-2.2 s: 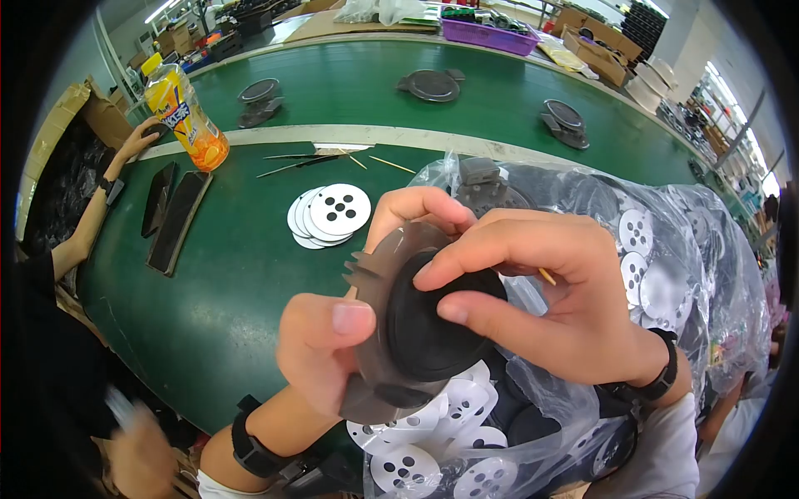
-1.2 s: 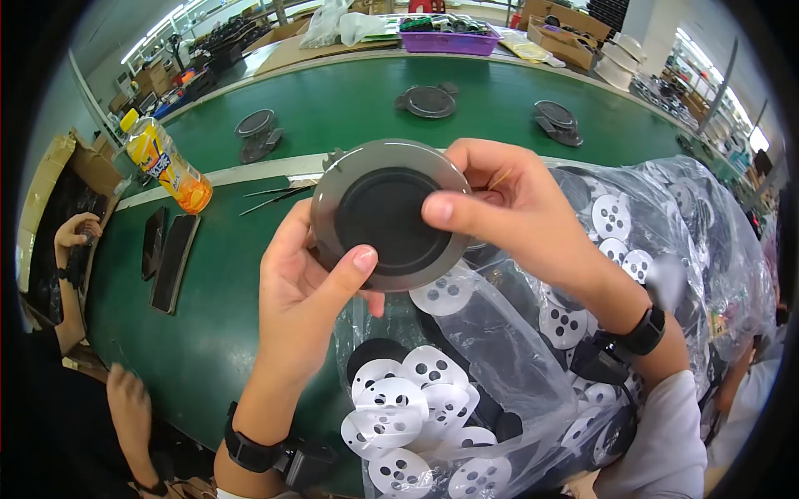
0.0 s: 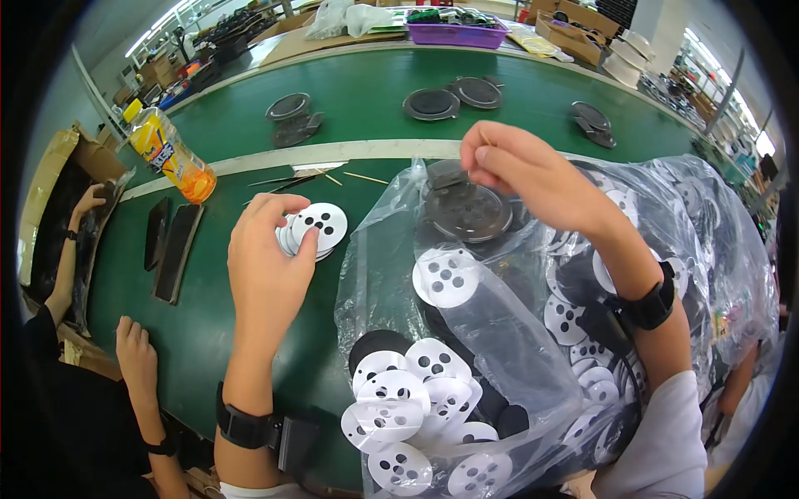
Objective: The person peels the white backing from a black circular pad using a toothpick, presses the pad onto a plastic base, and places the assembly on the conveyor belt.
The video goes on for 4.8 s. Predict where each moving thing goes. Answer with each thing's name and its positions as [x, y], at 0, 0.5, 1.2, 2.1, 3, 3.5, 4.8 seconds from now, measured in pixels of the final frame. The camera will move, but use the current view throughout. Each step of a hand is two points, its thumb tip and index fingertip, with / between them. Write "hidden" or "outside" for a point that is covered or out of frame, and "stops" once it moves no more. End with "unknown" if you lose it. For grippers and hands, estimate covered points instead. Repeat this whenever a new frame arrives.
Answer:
wooden toothpick: hidden [454, 188] [418, 191] [413, 229] [426, 241] hidden [459, 246]
black circular pad: [320, 227] [323, 243] [340, 226] [371, 249] [380, 263] [385, 256] [433, 291]
white perforated backing paper: [320, 226] [323, 242] [340, 226] [371, 255] [378, 269] [391, 290] [361, 303]
left hand: [308, 227]/[304, 210] [327, 265]/[316, 240] [347, 229]/[344, 191] [382, 263]/[374, 217] [392, 265]/[392, 228] [366, 273]/[386, 231] [413, 284]/[412, 273]
right hand: [477, 156]/[471, 168] [443, 218]/[457, 217] [454, 197]/[425, 199] [456, 231]/[427, 216] [423, 265]/[423, 231] [434, 281]/[421, 253] [446, 301]/[431, 308]

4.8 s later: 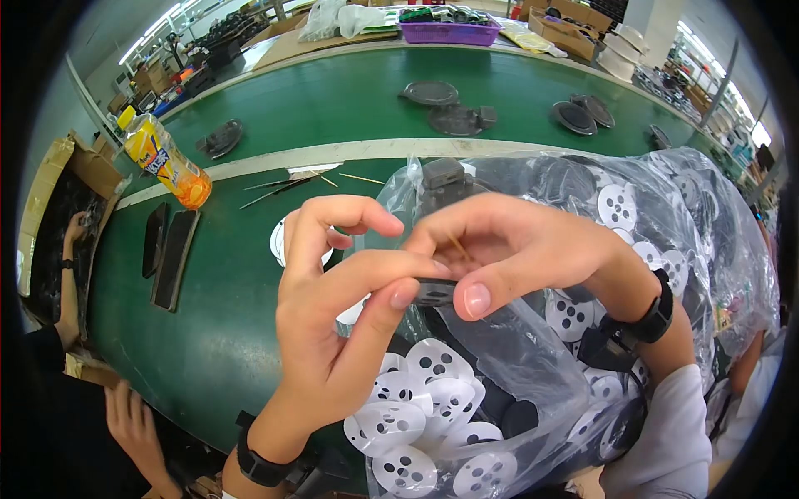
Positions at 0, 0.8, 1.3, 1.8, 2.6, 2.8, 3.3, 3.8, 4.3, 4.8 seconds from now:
wooden toothpick: [458, 246] hidden hidden hidden hidden hidden hidden [499, 273] [522, 277] [508, 273]
smoky translucent plastic base: [446, 190] [446, 190] [383, 166] [347, 230] [397, 288] [404, 288] [402, 287] [393, 282] [389, 279] [396, 279]
black circular pad: [433, 292] [495, 102] [501, 128] [491, 258] [457, 256] [455, 257] [444, 276] [429, 284] [432, 286] [423, 289]
left hand: [412, 286]/[411, 274] [469, 250]/[472, 174] [355, 136]/[385, 131] [261, 261]/[395, 184] [256, 224]/[437, 250] [252, 227]/[438, 259] [227, 230]/[434, 240] [225, 242]/[424, 252] [277, 247]/[429, 270] [376, 339]/[440, 268]
right hand: [446, 302]/[432, 309] [634, 70]/[535, 47] [667, 79]/[542, 57] [527, 226]/[393, 235] [450, 358]/[393, 268] [444, 338]/[397, 271] [433, 346]/[383, 276] [425, 340]/[366, 280] [446, 299]/[393, 273] [432, 353]/[381, 279]

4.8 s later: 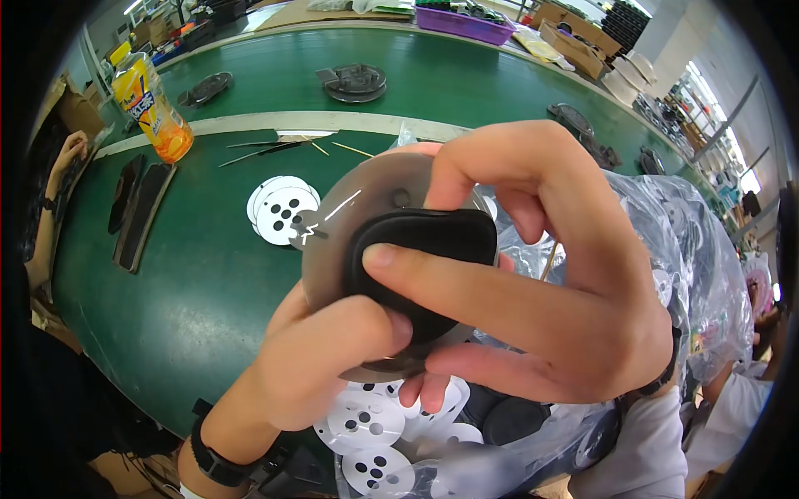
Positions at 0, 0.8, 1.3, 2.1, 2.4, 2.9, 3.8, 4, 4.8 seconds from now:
wooden toothpick: [549, 261] hidden hidden hidden hidden hidden [458, 229] [461, 230] [465, 254]
smoky translucent plastic base: [393, 259] [412, 247] [525, 73] [562, 65] stops
black circular pad: [418, 274] [412, 253] [523, 72] [562, 64] stops
smoky translucent plastic base: [353, 80] [353, 80] [353, 80] [437, 81] [427, 75] [457, 178] stops
smoky translucent plastic base: [356, 90] [356, 90] [356, 90] [439, 92] [429, 95] [462, 189] stops
black circular pad: [287, 215] [287, 215] [287, 215] [287, 215] [287, 215] [289, 207] [391, 267] [400, 273] [396, 284]
white perforated backing paper: [287, 213] [287, 213] [287, 213] [287, 213] [287, 213] [289, 206] [388, 272] [396, 281] [389, 294]
left hand: [383, 327]/[456, 250] [408, 308]/[403, 184] [320, 180]/[342, 171] [351, 227]/[341, 246] [315, 197]/[305, 216] [292, 222]/[273, 185] [441, 247]/[408, 223] [451, 263]/[411, 231] [438, 277]/[409, 249]
right hand: [445, 348]/[402, 252] [473, 227]/[474, 224] [532, 105]/[511, 116] [437, 91]/[458, 92] [437, 90]/[447, 80] [501, 138]/[509, 142] [483, 232]/[488, 224] [494, 238]/[490, 228] [493, 260]/[502, 240]

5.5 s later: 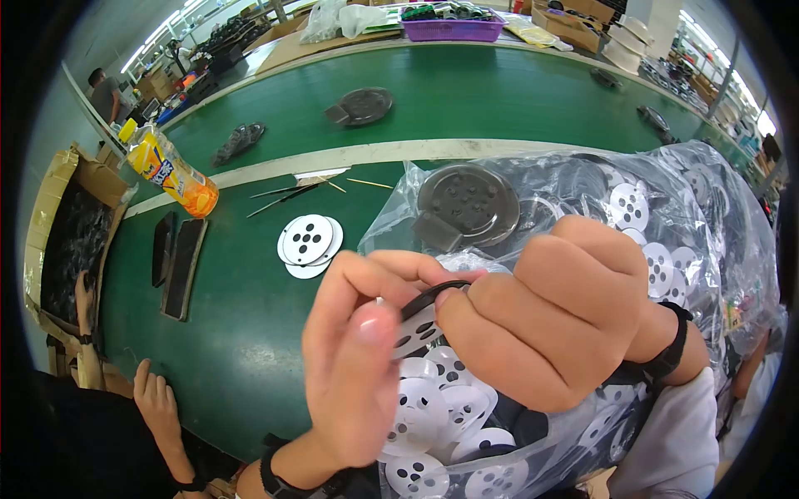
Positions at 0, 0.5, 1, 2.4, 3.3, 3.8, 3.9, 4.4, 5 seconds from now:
wooden toothpick: hidden hidden hidden hidden hidden [560, 184] [559, 190] [550, 221] hidden
smoky translucent plastic base: [464, 203] [464, 203] hidden [380, 187] [426, 233] [423, 237] [421, 237] [419, 221] [421, 218]
black circular pad: [422, 306] [309, 241] [425, 305] [495, 127] [460, 171] [447, 169] [444, 168] [442, 175] [442, 198]
white perforated backing paper: [418, 328] [424, 419] [442, 414] stops
left hand: [418, 312]/[407, 287] [266, 216]/[273, 231] [413, 297]/[398, 281] [401, 239]/[380, 224] [407, 304]/[376, 268] [396, 296]/[369, 267] [399, 294]/[366, 266] [405, 292]/[367, 257] [402, 292]/[365, 258]
right hand: [482, 315]/[473, 288] [450, 401]/[443, 386] [484, 195]/[452, 249] [541, 83]/[470, 96] [527, 156]/[436, 156] [510, 175]/[440, 159] [500, 190]/[438, 164] [486, 227]/[433, 162] [466, 268]/[428, 164]

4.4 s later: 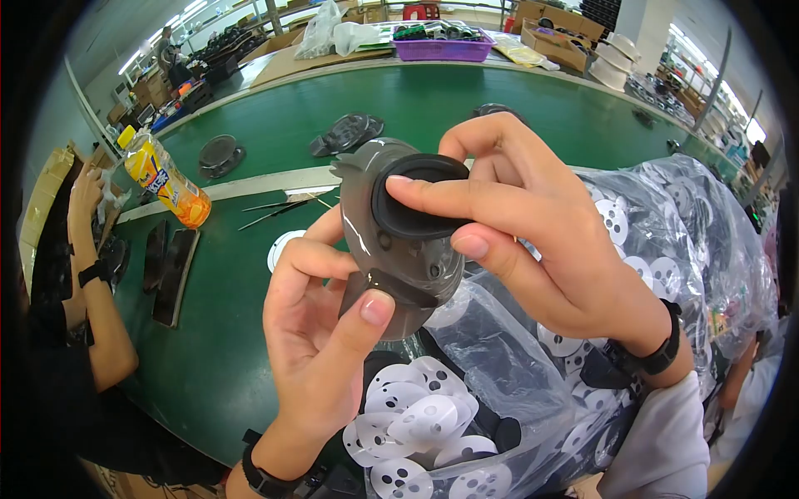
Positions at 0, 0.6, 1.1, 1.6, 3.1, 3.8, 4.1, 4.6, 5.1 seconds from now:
wooden toothpick: [516, 237] hidden hidden [484, 207] hidden [422, 255] [424, 258] [426, 273] [429, 280]
smoky translucent plastic base: [399, 237] [406, 234] [382, 245] [412, 272] [540, 100] stops
black circular pad: [422, 196] [425, 216] [396, 246] [422, 279] [540, 98] stops
black circular pad: [288, 252] [288, 252] hidden hidden [291, 260] [384, 284] [380, 290] [376, 294] [377, 298]
white perforated backing paper: [288, 251] [288, 251] hidden hidden [290, 259] [383, 287] [379, 295] [373, 300] [370, 310]
left hand: [387, 300]/[353, 269] [384, 300]/[352, 270] [375, 282]/[341, 251] [377, 285]/[332, 250] [297, 250]/[279, 238] [381, 281]/[377, 255] [373, 300]/[359, 272] [384, 303]/[368, 272] [386, 309]/[377, 271]
right hand: [457, 243]/[413, 185] [442, 280]/[408, 187] [462, 247]/[394, 207] [438, 279]/[433, 243] [476, 189]/[461, 189] [450, 256]/[439, 246] [448, 259]/[444, 245] [453, 263]/[448, 257] [421, 286]/[446, 258]

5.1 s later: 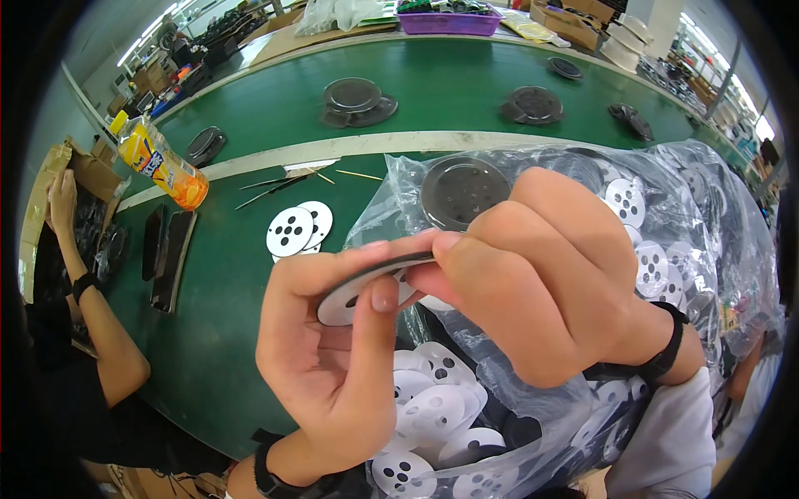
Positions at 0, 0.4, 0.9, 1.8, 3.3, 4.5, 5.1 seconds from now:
wooden toothpick: [437, 260] [440, 266] hidden hidden hidden [504, 159] hidden
smoky translucent plastic base: [466, 193] [466, 193] [466, 193] hidden [483, 211] [381, 236] [387, 238]
black circular pad: [375, 281] [415, 258] [327, 233] [403, 270] [577, 57] [446, 221] [434, 207]
white perforated backing paper: [368, 294] [406, 281] [366, 346] [432, 414] stops
left hand: [384, 294]/[373, 249] [391, 328]/[400, 242] [281, 188]/[305, 213] [339, 232]/[383, 227] [486, 245]/[459, 199] [382, 249]/[368, 181] [374, 269]/[372, 172]
right hand: [426, 267]/[457, 234] [460, 255]/[478, 237] [450, 376]/[426, 365] [430, 363]/[434, 269] [608, 15]/[544, 8] [464, 183]/[424, 186] [477, 220]/[432, 194]

